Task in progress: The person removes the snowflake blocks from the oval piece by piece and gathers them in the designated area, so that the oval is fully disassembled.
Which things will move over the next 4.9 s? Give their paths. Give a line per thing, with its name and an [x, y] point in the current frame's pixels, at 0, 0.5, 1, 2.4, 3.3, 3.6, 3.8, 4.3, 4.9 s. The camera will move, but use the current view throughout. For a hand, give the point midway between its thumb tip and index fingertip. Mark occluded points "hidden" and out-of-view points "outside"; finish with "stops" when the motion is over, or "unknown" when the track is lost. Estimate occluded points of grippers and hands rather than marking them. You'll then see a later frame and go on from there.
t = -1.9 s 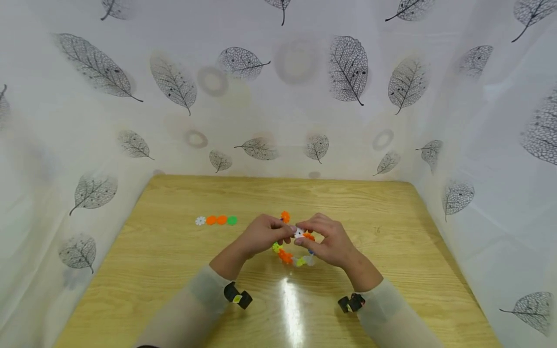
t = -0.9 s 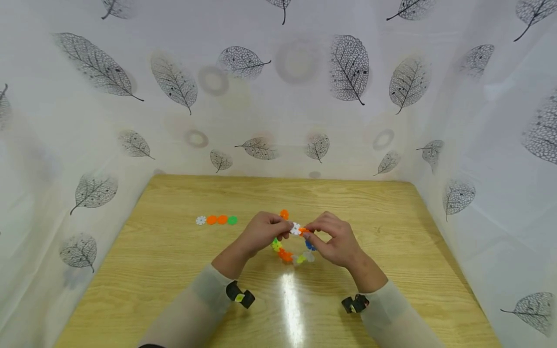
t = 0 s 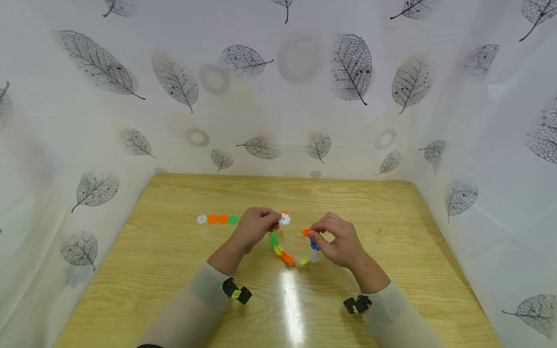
white snowflake block: [285, 219] [259, 210] [235, 206] [190, 218] stops
left hand: [280, 223] [254, 211] [230, 206] [183, 218] [184, 220] [184, 219] [194, 216] [243, 219] [283, 227]

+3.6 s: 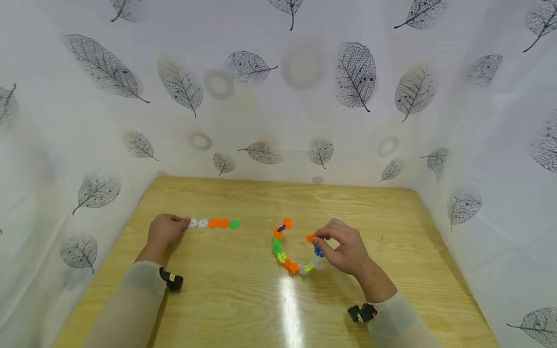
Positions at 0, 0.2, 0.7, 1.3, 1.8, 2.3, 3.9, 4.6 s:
orange snowflake block: [311, 238] [309, 237] [308, 237] [305, 236] [300, 235] [299, 233] hidden [243, 222]
blue snowflake block: [317, 248] [317, 248] [315, 248] [313, 246] [308, 245] [307, 242] [307, 238] [317, 237]
blue snowflake block: [319, 253] [318, 253] [317, 252] [314, 251] [311, 249] [315, 245] [318, 243] [327, 243]
left hand: [185, 222] [195, 219] [244, 223] [284, 233] [298, 237] [296, 236] unknown
right hand: [312, 241] [312, 241] [309, 240] [307, 239] [303, 238] [301, 241] [304, 242] [314, 241]

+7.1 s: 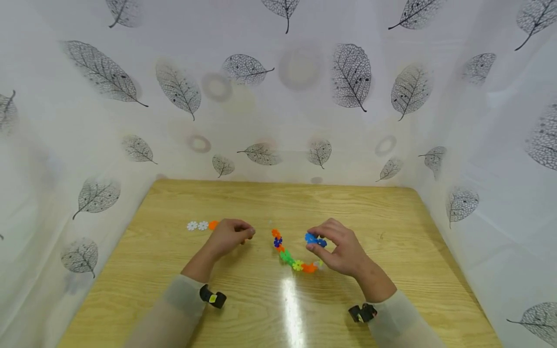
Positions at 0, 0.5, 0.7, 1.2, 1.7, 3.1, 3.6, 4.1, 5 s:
multicolored snowflake block chain: [300, 266] [298, 264] [296, 264] [295, 264] [295, 262] [288, 260] [300, 258] stops
blue snowflake block: [311, 238] [306, 237] [304, 239] [301, 241] [299, 239] [290, 236] [246, 215] [226, 219] [222, 235]
blue snowflake block: [322, 243] [317, 242] [316, 243] [313, 244] [310, 243] [298, 239] [312, 236] stops
left hand: [254, 232] [282, 238] [290, 241] [297, 245] [295, 242] [282, 237] [243, 217] [221, 218] [217, 235]

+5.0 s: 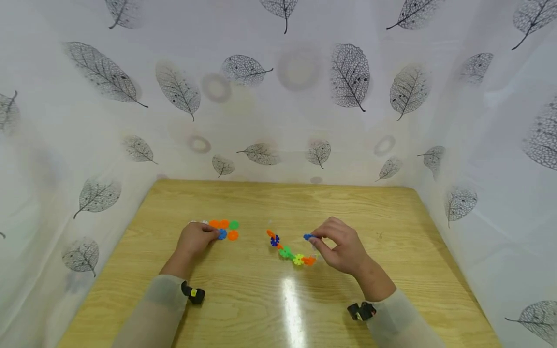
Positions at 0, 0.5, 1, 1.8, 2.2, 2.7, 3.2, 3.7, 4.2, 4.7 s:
blue snowflake block: [309, 236] [308, 236] [307, 237] [306, 236] [304, 236] [301, 237] [298, 238] stops
left hand: [216, 234] [216, 235] [220, 235] [253, 234] [273, 236] [292, 239] [296, 241] [295, 239] stops
right hand: [309, 241] [309, 242] [308, 242] [306, 241] [305, 242] [303, 240] [300, 242] [298, 244] stops

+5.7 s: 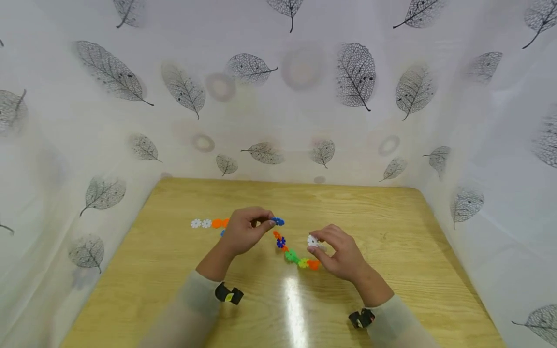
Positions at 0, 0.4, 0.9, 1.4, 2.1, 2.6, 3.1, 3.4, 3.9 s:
blue snowflake block: [278, 221] [266, 220] [243, 219] [225, 220] [214, 232] stops
left hand: [275, 225] [262, 221] [240, 219] [220, 220] [209, 232] [210, 233] [209, 234] [209, 234] [215, 231]

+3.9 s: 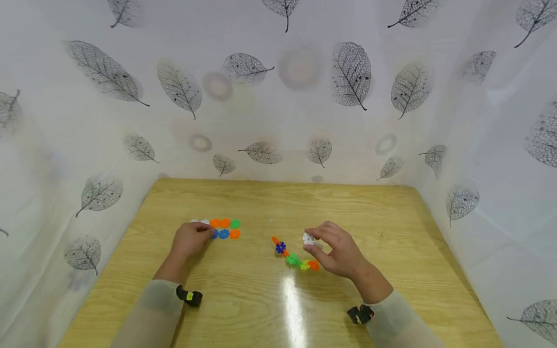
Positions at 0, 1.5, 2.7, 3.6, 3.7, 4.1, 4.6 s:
multicolored snowflake block chain: [303, 265] [297, 263] stops
white snowflake block: [308, 239] [299, 237] [297, 239] [291, 238] [291, 238] [275, 225] [254, 221]
left hand: [212, 232] [280, 235] [292, 241] [286, 241] [286, 241] [271, 228] [251, 223]

